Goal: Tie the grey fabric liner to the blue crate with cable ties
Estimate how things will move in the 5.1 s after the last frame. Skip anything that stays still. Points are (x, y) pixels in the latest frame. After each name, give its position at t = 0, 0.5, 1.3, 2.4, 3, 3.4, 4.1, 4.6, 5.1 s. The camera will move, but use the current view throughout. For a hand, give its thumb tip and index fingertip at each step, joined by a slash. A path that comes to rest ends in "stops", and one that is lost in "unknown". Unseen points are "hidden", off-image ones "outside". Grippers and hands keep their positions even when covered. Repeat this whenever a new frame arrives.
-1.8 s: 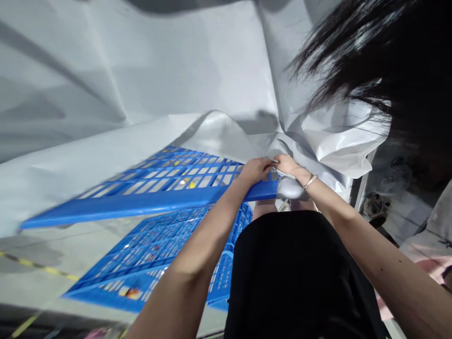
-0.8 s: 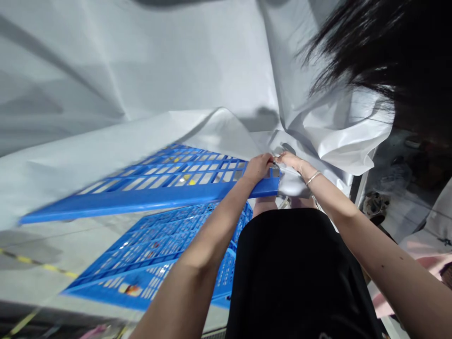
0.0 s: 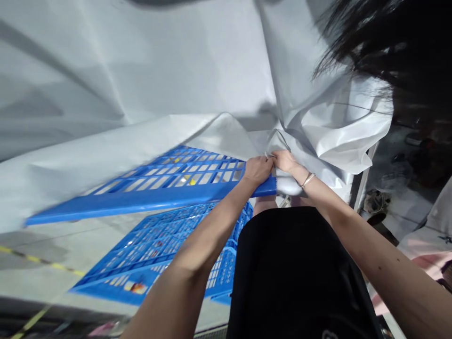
black cable tie: (272, 156) (271, 158) (272, 160) (275, 159) (273, 158) (274, 156) (269, 160) (276, 148) (274, 145)
left hand: (271, 164)/(270, 163) (266, 161)/(269, 164) (268, 163)/(269, 164) (270, 163)/(272, 161) (271, 161)/(272, 161) (272, 163)/(272, 159) (259, 162)/(262, 162) (262, 157)/(269, 150) (262, 162)/(264, 160)
right hand: (272, 158)/(272, 161) (275, 157)/(270, 155) (273, 160)/(271, 161) (276, 158)/(276, 158) (274, 159)/(274, 158) (272, 156)/(273, 156) (283, 156)/(273, 154) (274, 151)/(274, 158) (273, 154)/(269, 155)

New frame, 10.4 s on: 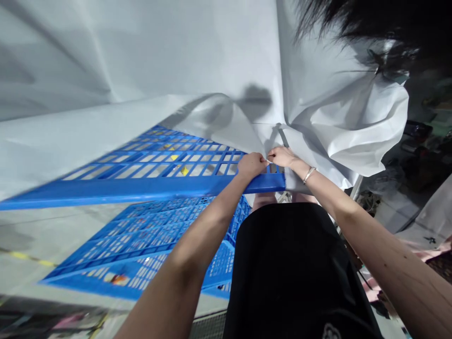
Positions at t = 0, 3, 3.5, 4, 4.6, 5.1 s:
black cable tie: (269, 158) (267, 163) (265, 165) (265, 174) (266, 185) (264, 183)
grey fabric liner: (219, 85) (202, 78) (198, 75) (189, 78) (178, 82) (178, 74)
left hand: (266, 162)/(265, 164) (262, 168)/(264, 169) (240, 194)/(243, 186) unknown

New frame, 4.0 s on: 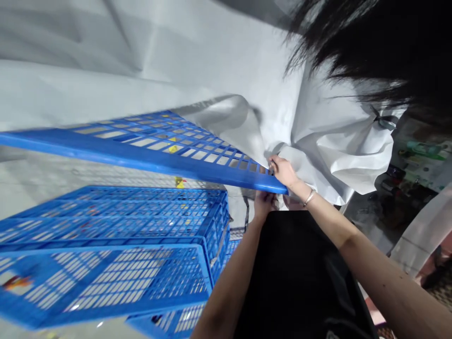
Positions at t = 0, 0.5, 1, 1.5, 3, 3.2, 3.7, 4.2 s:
black cable tie: (270, 179) (269, 189) (267, 186) (263, 195) (266, 190) (266, 191) (268, 183) (274, 186)
grey fabric liner: (237, 87) (232, 87) (234, 82) (240, 84) (235, 88) (232, 88) (227, 71) (180, 85)

